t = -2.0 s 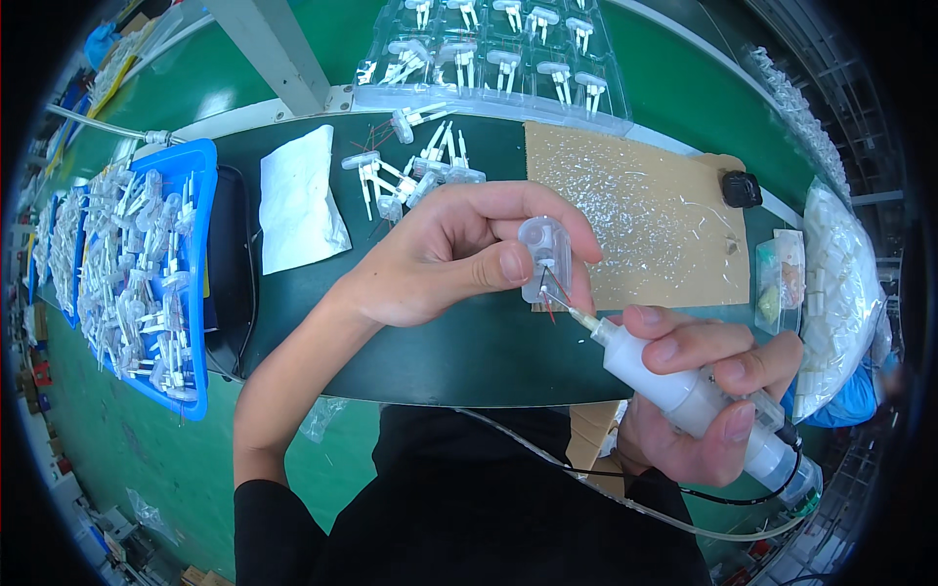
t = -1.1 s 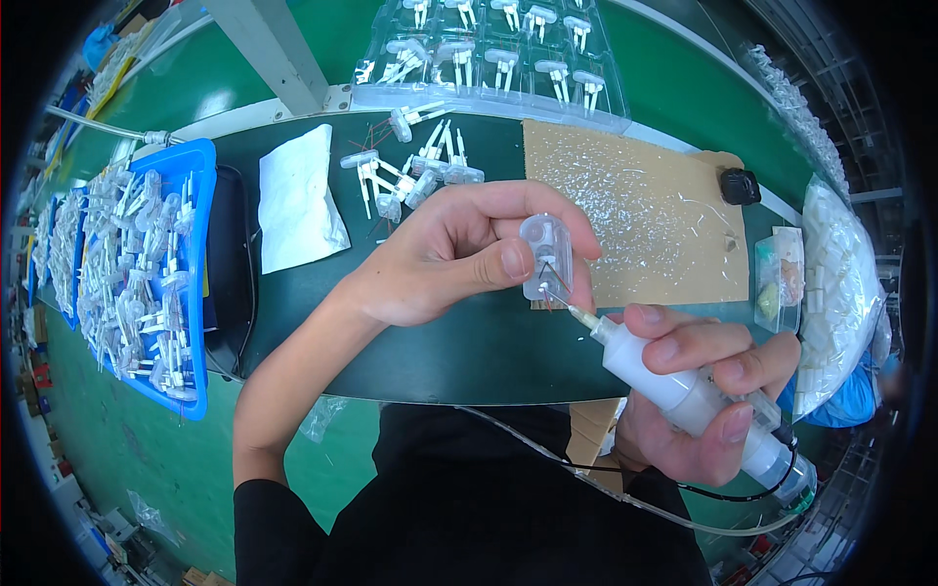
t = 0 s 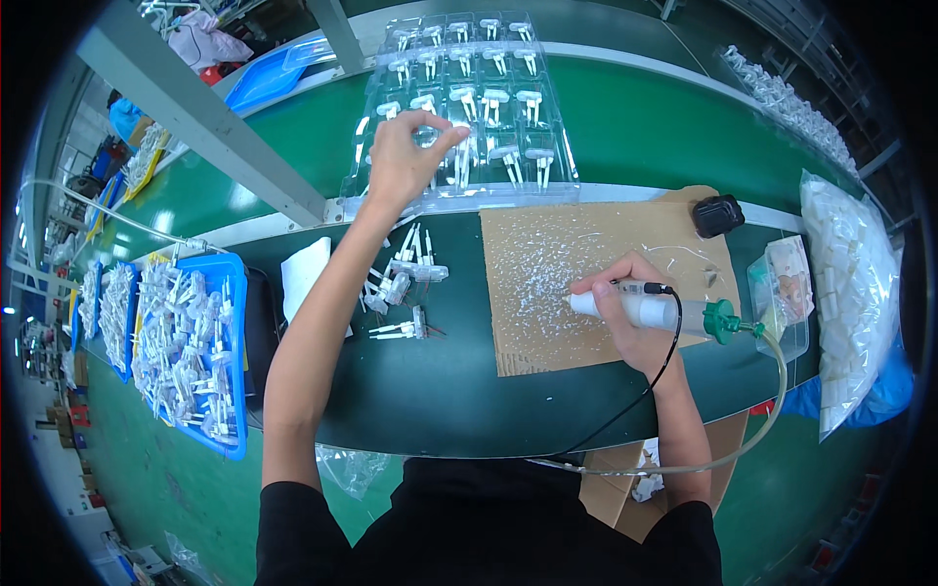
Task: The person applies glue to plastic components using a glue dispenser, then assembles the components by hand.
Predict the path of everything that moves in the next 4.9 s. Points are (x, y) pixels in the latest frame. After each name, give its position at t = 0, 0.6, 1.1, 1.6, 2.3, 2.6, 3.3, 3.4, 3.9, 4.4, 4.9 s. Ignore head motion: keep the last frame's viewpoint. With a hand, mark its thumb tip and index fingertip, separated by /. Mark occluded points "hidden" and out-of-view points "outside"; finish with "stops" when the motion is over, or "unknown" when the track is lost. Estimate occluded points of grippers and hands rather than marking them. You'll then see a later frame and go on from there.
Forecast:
white glue dispenser syringe: (645, 309) (646, 306) (649, 314) (545, 373) (593, 413) (551, 424) (550, 428) (550, 429) (552, 430) (554, 431) (628, 389)
clear plastic component with white prongs: (429, 271) (427, 273) (458, 254) (484, 287) (466, 299) (466, 302) (457, 313) (454, 314) (451, 317) (450, 318) (454, 278)
left hand: (465, 137)/(448, 134) (412, 287)/(426, 260) (444, 273)/(452, 242) (484, 304)/(487, 262) (433, 281)/(490, 277) (425, 271)/(491, 282) (419, 294)/(480, 293) (415, 294)/(478, 295) (406, 302)/(474, 297) (408, 307)/(471, 298) (423, 247)/(482, 255)
right hand: (596, 284)/(601, 288) (599, 276)/(606, 282) (593, 274)/(597, 276) (506, 289)/(508, 278) (619, 416)/(611, 353) (549, 413)/(566, 369) (560, 426)/(569, 383) (562, 430)/(568, 383) (564, 427)/(572, 386) (567, 428)/(569, 385) (668, 388)/(647, 342)

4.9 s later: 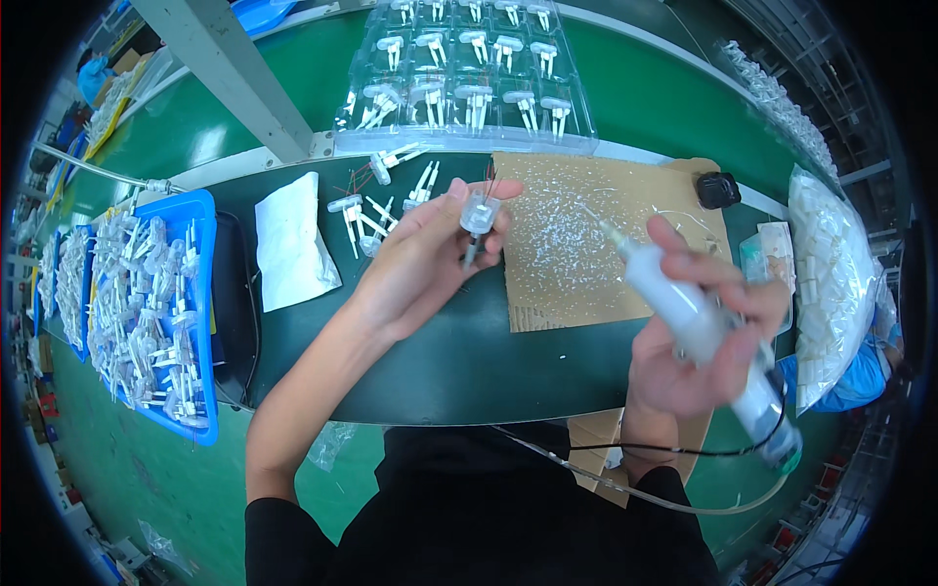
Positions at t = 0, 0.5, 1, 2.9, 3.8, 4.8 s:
white glue dispenser syringe: (703, 334) (665, 280) (648, 384) (632, 396) stops
clear plastic component with white prongs: (478, 217) (480, 215) (504, 246) hidden (501, 262) (503, 264)
left hand: (451, 177)/(510, 194) (461, 184)/(507, 199) (480, 230)/(536, 228) unknown
right hand: (746, 330)/(719, 287) (617, 240)/(616, 249) (674, 384)/(671, 334) (655, 412)/(652, 356) (649, 403)/(649, 352) (654, 410)/(657, 359)

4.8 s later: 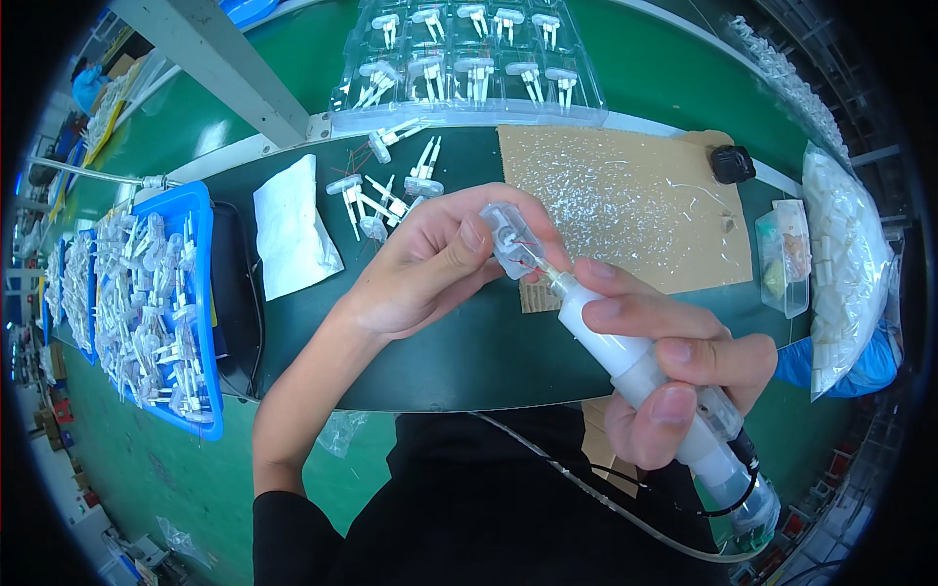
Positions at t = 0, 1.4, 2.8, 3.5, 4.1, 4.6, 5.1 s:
white glue dispenser syringe: (657, 393) (685, 390) (683, 392) (680, 396) (684, 396) (696, 389) (715, 221)
clear plastic component with white prongs: (511, 240) (510, 285) (510, 285) (509, 288) (514, 286) (509, 277) (493, 175)
left hand: (477, 236)/(541, 232) (494, 295)/(573, 271) (492, 295)/(571, 274) (503, 291)/(572, 277) (504, 279)/(571, 281) (496, 267)/(567, 276) (484, 175)/(501, 156)
right hand: (681, 405)/(685, 347) (740, 400)/(721, 353) (742, 405)/(723, 351) (743, 405)/(721, 358) (742, 406)/(724, 357) (760, 420)/(745, 365) (680, 179)/(671, 185)

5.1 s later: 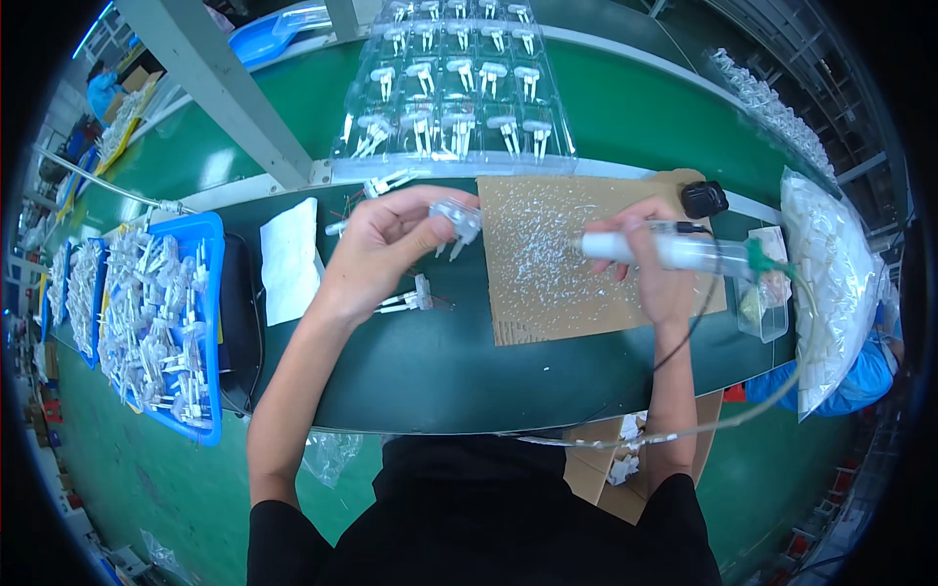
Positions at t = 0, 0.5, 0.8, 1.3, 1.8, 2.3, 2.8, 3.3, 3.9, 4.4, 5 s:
white glue dispenser syringe: (667, 252) (642, 257) (643, 260) (654, 257) (632, 287) (531, 331) (557, 320) (605, 300) (579, 317) (632, 302) (645, 239)
clear plastic component with white prongs: (457, 223) (462, 117) (444, 119) (412, 124) stops
clear plastic component with white prongs: (407, 228) (407, 228) (407, 228) (412, 228) (425, 227) (415, 238) (456, 243) (462, 244) (478, 259) (480, 264) (440, 198)
left hand: (452, 222)/(470, 205) (517, 104)/(490, 98) (465, 115)/(452, 107) (420, 237)/(399, 205) (448, 238)/(439, 182) (443, 227)/(436, 167) (469, 261)/(466, 193) (468, 269)/(472, 232) (480, 266)/(479, 240) (486, 265)/(489, 254) (411, 191)/(455, 182)
right hand: (631, 216)/(626, 223) (596, 233)/(597, 239) (596, 237)/(595, 240) (611, 219)/(610, 226) (578, 227)/(582, 220) (479, 285)/(485, 255) (497, 275)/(503, 268) (532, 249)/(538, 239) (508, 262)/(512, 254) (549, 247)/(557, 241) (601, 199)/(597, 215)

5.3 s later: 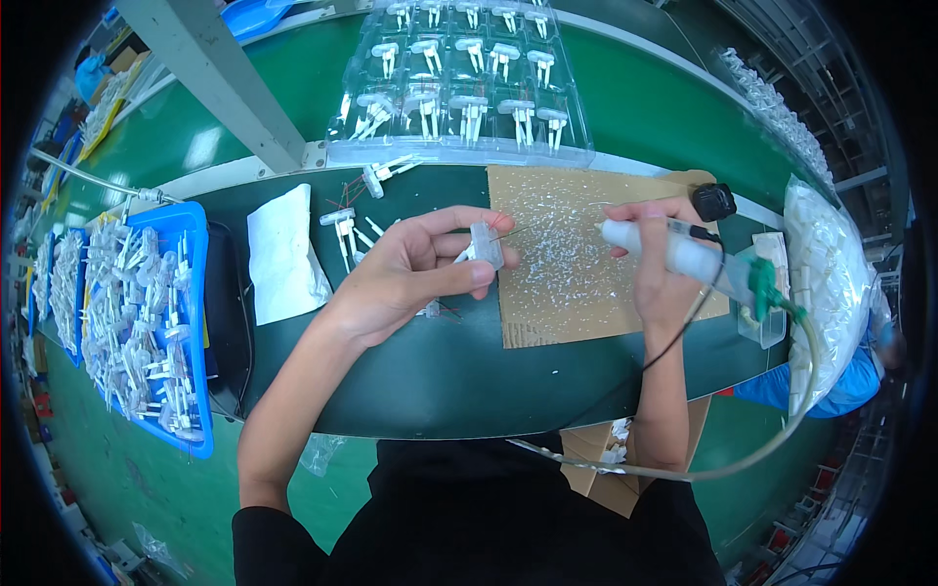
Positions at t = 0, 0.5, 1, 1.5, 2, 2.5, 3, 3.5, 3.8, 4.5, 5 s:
white glue dispenser syringe: (686, 258) (675, 360) (631, 387) (622, 381) (621, 385) (620, 388) (622, 391) (622, 396) (624, 392) (626, 393) (637, 387)
clear plastic component with white prongs: (485, 245) (483, 246) (491, 262) (490, 264) (490, 266) stops
left hand: (485, 267)/(505, 215) (469, 227)/(507, 229) (464, 239)/(512, 240) unknown
right hand: (639, 204)/(635, 218) (685, 324)/(674, 286) (638, 379)/(634, 331) (628, 374)/(628, 325) (626, 374)/(627, 330) (628, 383)/(629, 334) (630, 391)/(630, 339) (634, 391)/(633, 341) (639, 390)/(635, 341) (640, 395)/(636, 344) (669, 409)/(657, 352)

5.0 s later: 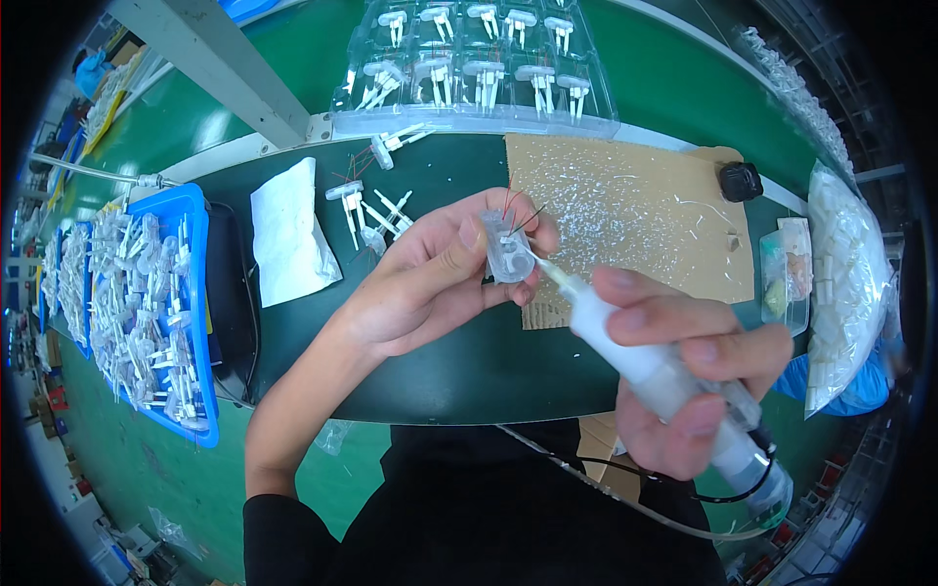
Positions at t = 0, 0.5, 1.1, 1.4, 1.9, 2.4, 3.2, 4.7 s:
white glue dispenser syringe: (677, 388) (697, 282) (676, 449) (653, 443) (648, 437) (646, 441) (650, 434) (693, 379)
clear plastic component with white prongs: (506, 248) (495, 215) (514, 257) (509, 263) (509, 262) (508, 264) (507, 264) (517, 253)
left hand: (483, 227)/(527, 220) (479, 206)/(527, 197) (489, 261)/(534, 224) (494, 267)/(535, 232) (496, 269)/(531, 235) (493, 271)/(534, 235) (504, 273)/(529, 234) (485, 218)/(540, 222)
right hand: (710, 415)/(702, 349) (658, 226)/(652, 236) (719, 487)/(738, 412) (677, 480)/(693, 408) (673, 471)/(691, 402) (670, 471)/(685, 407) (677, 468)/(690, 400) (753, 414)/(740, 341)

